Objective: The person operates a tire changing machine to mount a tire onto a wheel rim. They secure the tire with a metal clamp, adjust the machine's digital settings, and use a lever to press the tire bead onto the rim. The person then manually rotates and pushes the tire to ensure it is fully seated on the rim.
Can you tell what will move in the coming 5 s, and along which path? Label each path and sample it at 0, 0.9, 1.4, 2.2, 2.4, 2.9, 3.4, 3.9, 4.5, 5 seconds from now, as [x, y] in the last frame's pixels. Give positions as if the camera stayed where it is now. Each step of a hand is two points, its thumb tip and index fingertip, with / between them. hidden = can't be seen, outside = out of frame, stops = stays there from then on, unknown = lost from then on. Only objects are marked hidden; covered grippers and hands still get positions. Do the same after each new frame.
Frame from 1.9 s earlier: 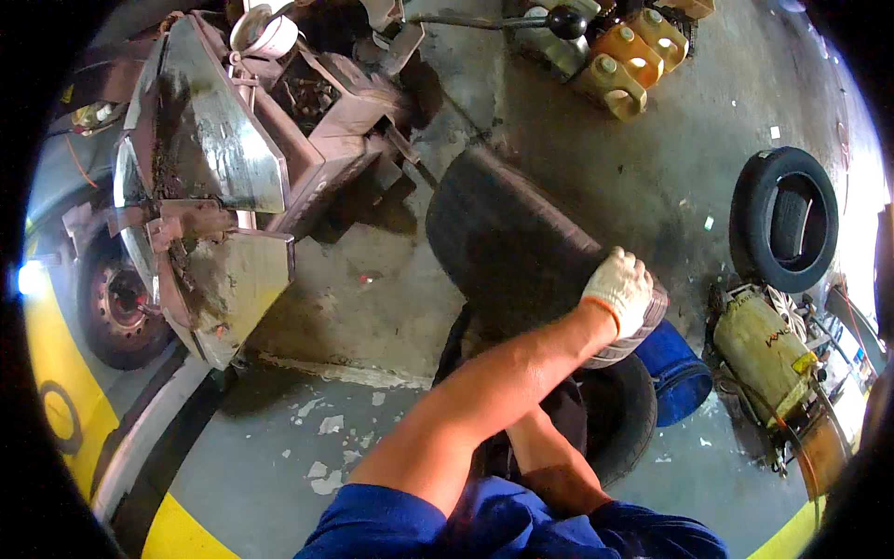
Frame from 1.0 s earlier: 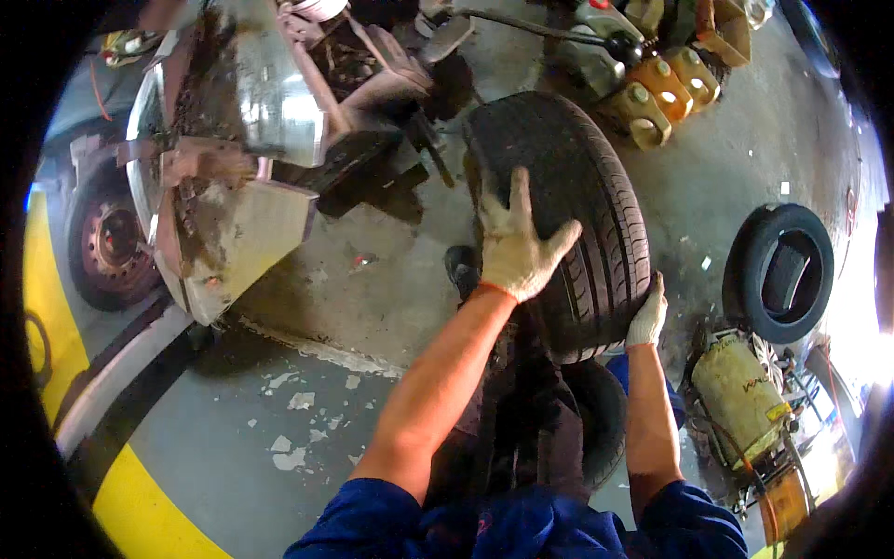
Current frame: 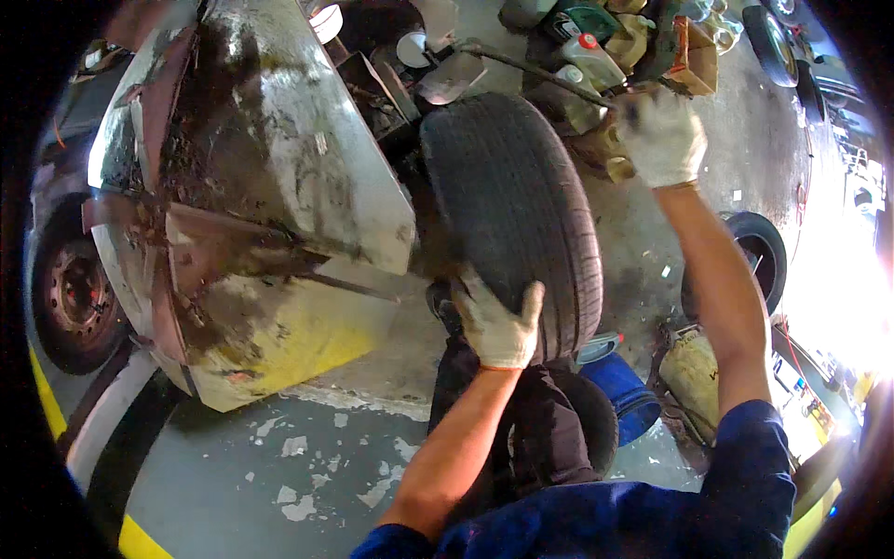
worn tire on steel rim: [511, 224] [514, 148] [550, 102] [554, 109] [552, 110] [546, 109] [548, 112] [533, 130] [536, 141] [531, 133]
bead breaker lever with black knob and blade: [531, 67] outside outside outside outside [602, 3] outside stops
left hand: [540, 286]/[458, 265] [457, 61]/[396, 57] [534, 89]/[486, 32] [566, 134]/[523, 82] [565, 135]/[521, 87] [561, 144]/[525, 92] [563, 146]/[527, 94] [552, 139]/[514, 92] [527, 139]/[492, 93] [535, 141]/[507, 96]
right hand: [622, 108]/[640, 102] outside outside outside outside outside [598, 161]/[591, 167] [552, 206]/[550, 208] stops

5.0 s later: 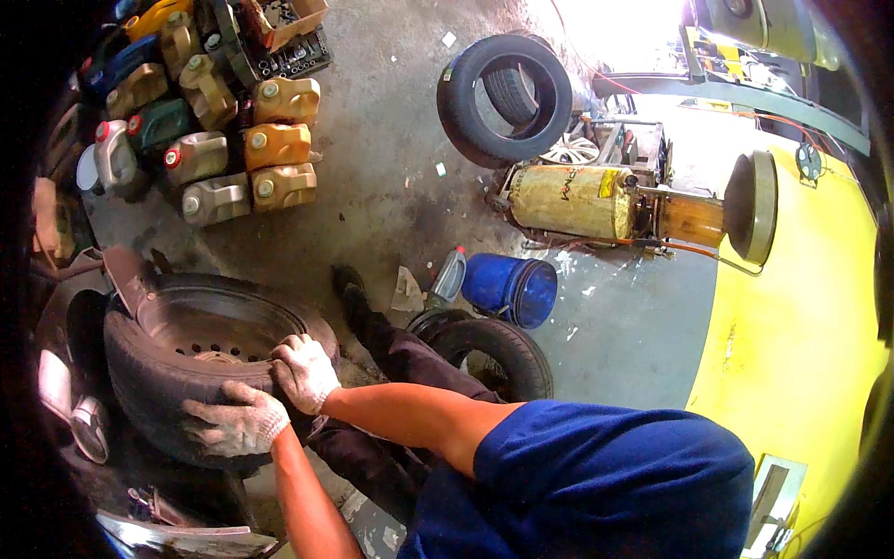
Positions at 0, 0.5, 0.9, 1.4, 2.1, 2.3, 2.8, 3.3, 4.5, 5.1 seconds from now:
left hand: [219, 380]/[182, 402] [222, 377]/[182, 398] [224, 374]/[187, 394] [240, 357]/[191, 378] [239, 364]/[191, 385] [240, 365]/[191, 386] [240, 363]/[190, 385] [239, 365]/[191, 386] stops
right hand: [276, 365]/[277, 355] [279, 362]/[278, 353] [288, 374]/[296, 372] [297, 342]/[293, 332] [294, 347]/[291, 340] stops

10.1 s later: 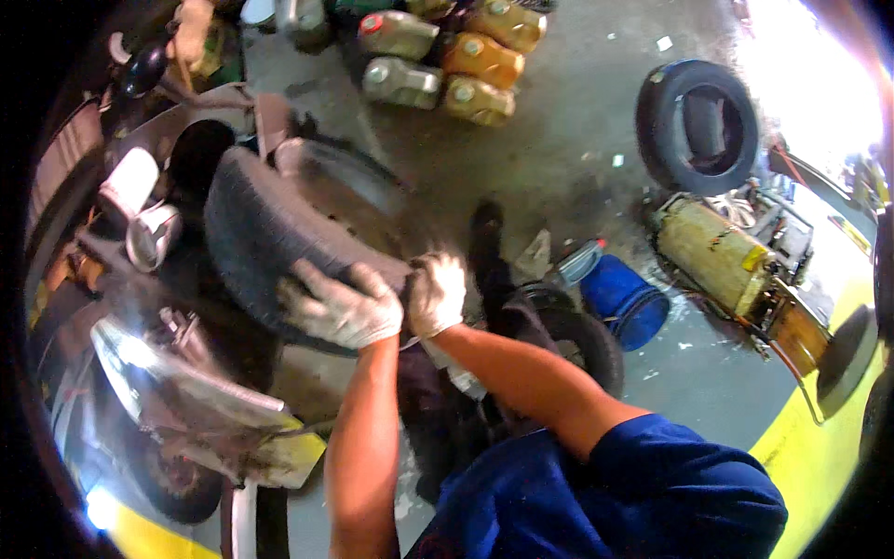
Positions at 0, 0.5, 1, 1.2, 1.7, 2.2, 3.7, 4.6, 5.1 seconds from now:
worn tire on steel rim: [321, 246] [333, 238] [330, 241] [333, 238] [332, 238] [334, 236] [336, 238] [340, 238] [320, 241]

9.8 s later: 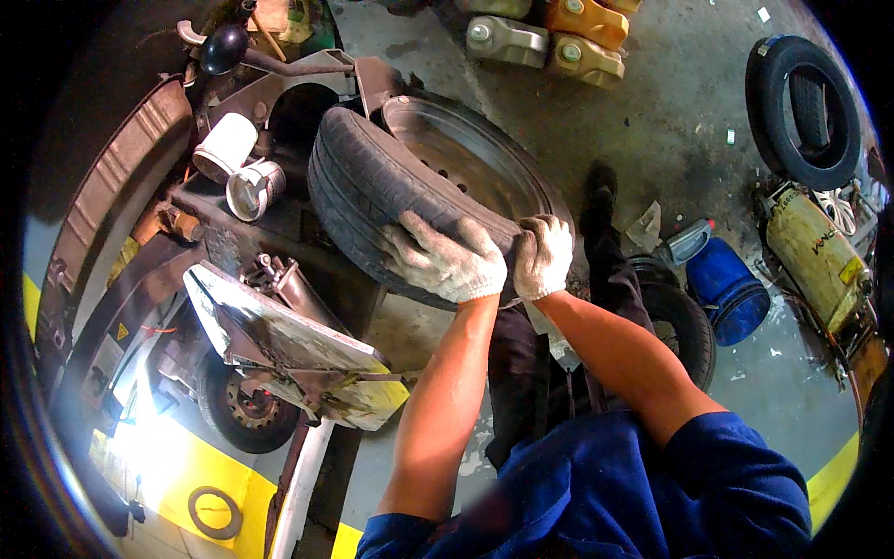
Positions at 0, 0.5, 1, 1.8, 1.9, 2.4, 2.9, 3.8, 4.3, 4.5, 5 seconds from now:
worn tire on steel rim: [433, 200] [438, 199] [441, 202] [443, 201] [443, 201] [446, 200] [442, 189] [431, 186] [424, 180] [435, 185] [429, 161]
bead breaker lever with black knob and blade: [293, 70] [293, 70] [293, 70] [293, 70] [293, 70] [293, 70] [305, 54] [366, 35] outside stops
left hand: [463, 216]/[402, 210] [463, 216]/[402, 210] [459, 215]/[402, 209] [454, 214]/[406, 207] [454, 215]/[406, 207] [459, 214]/[406, 206] [466, 204]/[404, 199] [465, 235]/[422, 216] [509, 288]/[475, 267] [420, 279]/[408, 264] [374, 198]/[341, 204]
right hand: [526, 234]/[525, 223] [524, 235]/[522, 223] [518, 233]/[520, 221] [518, 229]/[521, 220] [517, 230]/[520, 220] [518, 175]/[525, 167] outside/[215, 0] outside [525, 180]/[521, 185] [496, 188]/[494, 195] [471, 150]/[480, 143]

